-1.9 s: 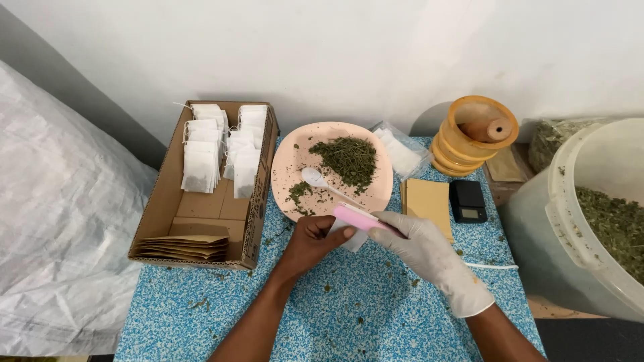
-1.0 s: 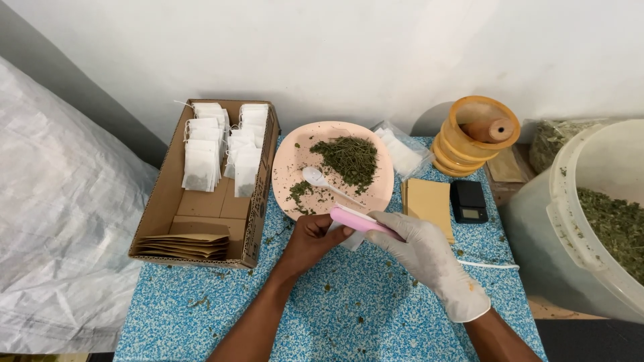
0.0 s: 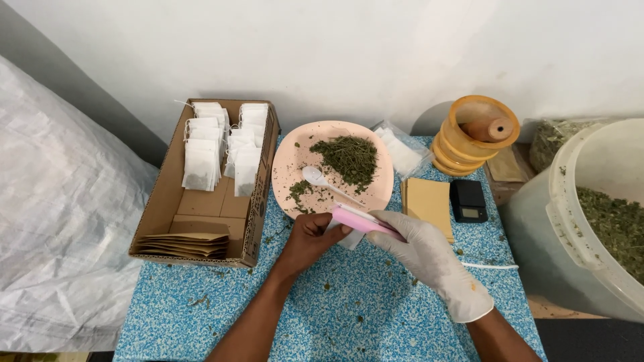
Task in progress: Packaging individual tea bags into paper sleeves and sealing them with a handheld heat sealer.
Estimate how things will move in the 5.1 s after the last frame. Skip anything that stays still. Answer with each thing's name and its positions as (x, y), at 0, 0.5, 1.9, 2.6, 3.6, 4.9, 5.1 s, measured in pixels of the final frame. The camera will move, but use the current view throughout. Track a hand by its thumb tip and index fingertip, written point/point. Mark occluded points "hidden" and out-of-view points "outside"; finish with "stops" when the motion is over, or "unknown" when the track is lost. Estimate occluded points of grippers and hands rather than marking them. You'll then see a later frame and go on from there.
pink handheld heat sealer: (367, 222) (383, 217) (367, 258) (375, 266) stops
white tea bag: (347, 231) (332, 211) (329, 208) (329, 208) (329, 208) (354, 233) (351, 235)
brown paper sleeve: (429, 205) (429, 205) (429, 205) (429, 205) (426, 208) (358, 230) (354, 234)
left hand: (351, 226)/(357, 221) (337, 212)/(341, 211) (328, 212)/(320, 228) (333, 210)/(337, 206) (330, 208)/(335, 205) (348, 239)/(355, 229) (350, 240)/(357, 229)
right hand: (370, 236)/(372, 212) (381, 234)/(385, 205) (369, 273)/(377, 245) (424, 242)/(429, 209) (442, 233)/(448, 235) (388, 215)/(370, 216) (385, 221)/(370, 216)

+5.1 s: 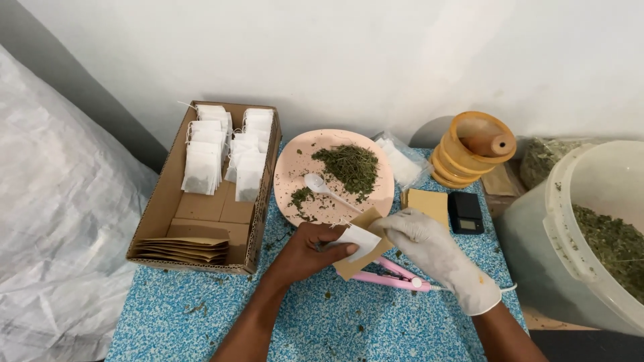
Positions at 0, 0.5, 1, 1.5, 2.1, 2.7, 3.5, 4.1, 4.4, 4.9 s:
white tea bag: (356, 243) (365, 249) (359, 249) (354, 247) (409, 222) (380, 256) (386, 275) (389, 279) (400, 289) (397, 298)
brown paper sleeve: (364, 243) (367, 253) (368, 248) (363, 242) (342, 219) (355, 241) (358, 257) (360, 268) (360, 282) (364, 300)
left hand: (355, 248)/(361, 238) (360, 255)/(369, 247) (360, 255)/(368, 246) (359, 248)/(367, 244) (330, 224)/(340, 214) (337, 236)/(350, 239) (360, 244)/(364, 237) (364, 249)/(366, 244) (375, 257)/(372, 252) (388, 268)/(389, 267)
right hand: (388, 231)/(373, 225) (373, 249)/(351, 217) (362, 245)/(351, 209) (360, 245)/(349, 244) (428, 223)/(408, 224) (378, 234)/(377, 236) (363, 250)/(387, 267) (379, 254)/(387, 263) (378, 267)/(390, 269) (391, 273)/(394, 269)

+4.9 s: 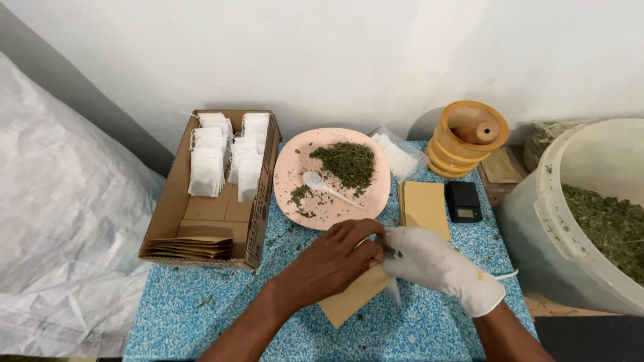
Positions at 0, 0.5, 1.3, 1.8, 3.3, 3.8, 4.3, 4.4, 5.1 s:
white tea bag: (393, 290) (386, 277) hidden hidden (383, 226) (381, 220) (376, 215) (376, 214) (371, 212)
brown paper sleeve: (355, 290) (367, 251) (368, 258) (370, 261) (353, 241) (353, 238) (351, 234) stops
left hand: (376, 258)/(377, 257) (384, 284)/(383, 223) (384, 278)/(384, 225) (388, 303)/(389, 230) (383, 266)/(355, 201) (385, 269)/(352, 198) (382, 258)/(344, 192) stops
right hand: (387, 265)/(390, 261) (382, 247)/(378, 250) (384, 258)/(382, 261) (377, 261)/(372, 258) (389, 226)/(380, 210) (388, 220)/(381, 207) (388, 218)/(377, 205) (385, 219)/(378, 203) (372, 228)/(369, 204)

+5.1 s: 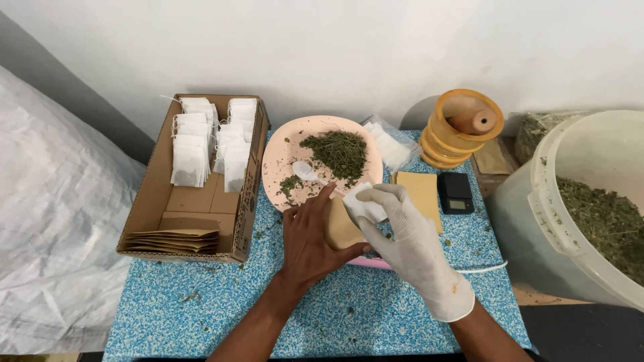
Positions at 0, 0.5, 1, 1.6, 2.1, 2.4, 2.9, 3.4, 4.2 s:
white tea bag: (363, 204) (358, 210) (355, 214) (349, 215) (347, 213) (346, 219) (349, 225) hidden hidden
brown paper sleeve: (342, 225) (341, 222) (342, 223) (339, 222) (336, 222) (334, 224) (337, 227) (339, 234) (329, 270)
left hand: (373, 246)/(333, 181) (370, 239)/(331, 190) (366, 238)/(332, 193) (362, 231)/(331, 195) (359, 227)/(328, 200) (357, 227)/(330, 203) (347, 230)/(330, 210) (336, 261)/(344, 216) (334, 295)/(354, 251)
right hand: (364, 221)/(360, 196) (364, 215)/(354, 185) (363, 217)/(362, 205) (356, 219)/(354, 208) (353, 224)/(348, 212) (350, 226)/(337, 218) (336, 243)/(328, 229) (351, 249)/(376, 262) (334, 287)/(342, 280)

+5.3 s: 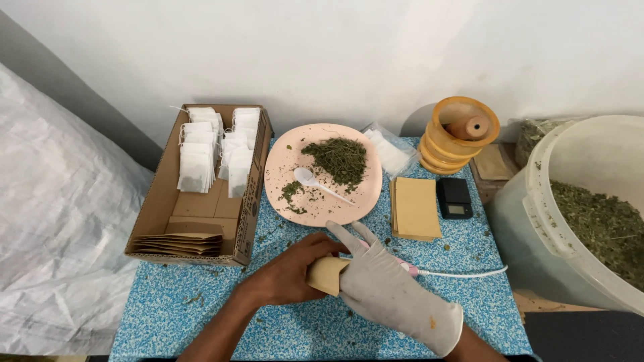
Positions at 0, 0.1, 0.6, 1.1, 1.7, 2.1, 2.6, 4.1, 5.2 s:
brown paper sleeve: (326, 275) (328, 273) (338, 262) (334, 255) (334, 249) (328, 240) (337, 235) (339, 256) (336, 273)
left hand: (328, 297)/(348, 252) (328, 293)/(347, 249) (323, 276)/(350, 231) (328, 273)/(344, 221) (341, 265)/(350, 220) (342, 233)/(345, 225) (340, 240)/(348, 229) (323, 231)/(321, 243) (325, 236)/(332, 231)
right hand: (342, 287)/(345, 278) (343, 289)/(355, 279) (356, 268)/(343, 256) (350, 266)/(357, 264) (348, 257)/(347, 246) (349, 244)/(363, 195) (338, 252)/(339, 258) (346, 252)/(350, 264) (345, 241)/(340, 231)

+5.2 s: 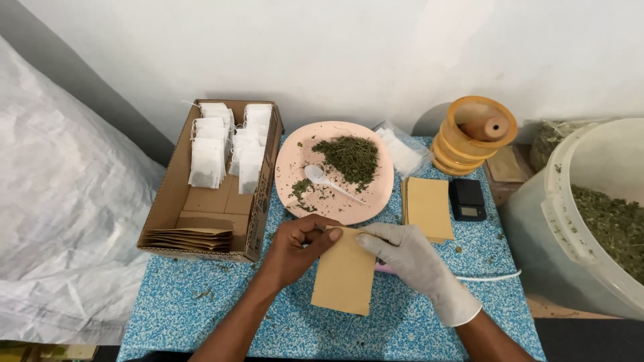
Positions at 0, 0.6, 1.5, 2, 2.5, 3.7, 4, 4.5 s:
pink handheld heat sealer: (383, 267) (383, 267) (373, 259) (390, 231) (370, 229) (364, 229) stops
brown paper sleeve: (345, 270) (351, 245) (320, 216) (337, 229) (346, 243) (343, 247) stops
left hand: (335, 233)/(342, 228) (351, 247)/(360, 239) (319, 217)/(326, 212) (335, 232)/(344, 224) (348, 243)/(357, 233) (347, 239)/(346, 201) (349, 239)/(348, 201) (344, 240)/(344, 209)
right hand: (355, 238)/(350, 229) (374, 228)/(364, 210) (371, 274)/(380, 253) (387, 254)/(388, 214) (375, 246)/(371, 224) (369, 245)/(367, 218) stops

